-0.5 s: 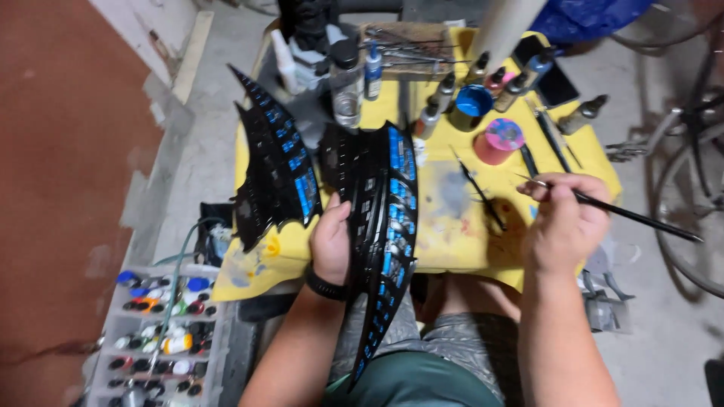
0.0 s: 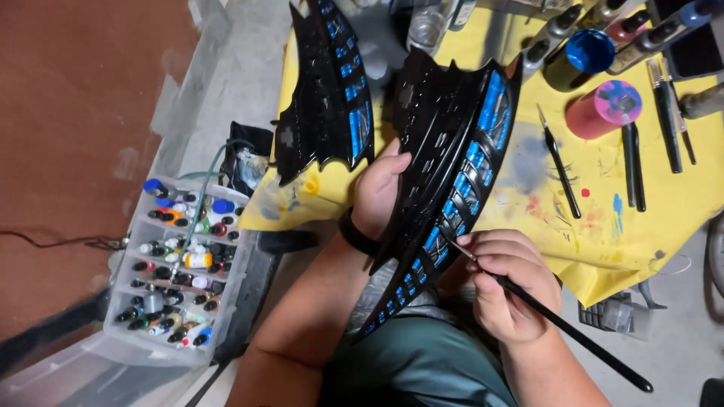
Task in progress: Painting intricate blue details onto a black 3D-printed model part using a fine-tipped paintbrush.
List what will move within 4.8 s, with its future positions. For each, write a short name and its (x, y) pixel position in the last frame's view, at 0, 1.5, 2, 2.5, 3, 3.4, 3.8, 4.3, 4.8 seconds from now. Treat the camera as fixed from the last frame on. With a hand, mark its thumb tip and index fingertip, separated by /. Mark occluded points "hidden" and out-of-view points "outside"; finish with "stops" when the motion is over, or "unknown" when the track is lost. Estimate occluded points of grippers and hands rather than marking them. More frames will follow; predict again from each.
long black fine-tipped paintbrush: (545, 312) (500, 323) (497, 326) stops
left hand: (405, 156)/(430, 124) (402, 167)/(401, 141) (403, 164)/(414, 131) (403, 166)/(405, 138) (404, 165)/(415, 129) (404, 165)/(410, 135) (404, 164)/(420, 128) (403, 167)/(404, 140) (404, 164)/(418, 128)
right hand: (483, 277)/(483, 264) (457, 285)/(464, 276) (453, 285)/(458, 274) stops

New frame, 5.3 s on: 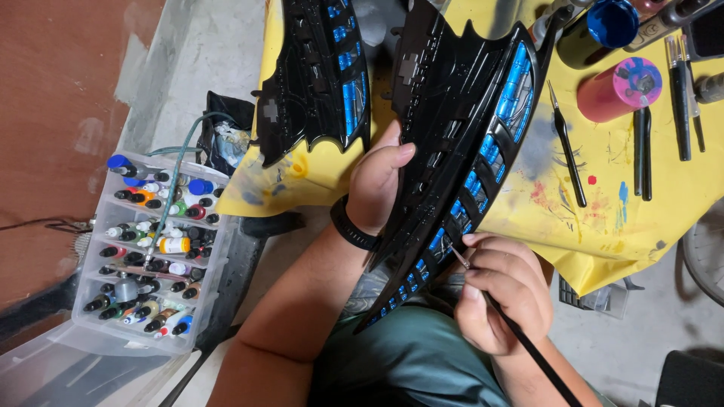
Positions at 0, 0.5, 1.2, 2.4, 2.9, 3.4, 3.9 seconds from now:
black wing-shaped model part with blue details: (458, 149) (454, 155) (472, 187) (459, 151) (446, 142) stops
long black fine-tipped paintbrush: (518, 332) (571, 318) (630, 326) (714, 248) outside outside outside
left hand: (403, 149)/(403, 118) (408, 141)/(437, 100) (434, 172)/(471, 141) (424, 135)/(492, 143) (419, 125)/(481, 139) (415, 135)/(478, 133) (413, 146)/(478, 136)
right hand: (470, 289)/(472, 277) (523, 287)/(508, 274) (590, 301)/(576, 292) (673, 200)/(673, 204) (707, 110)/(711, 98) (708, 107)/(708, 97) (705, 154)/(723, 144)

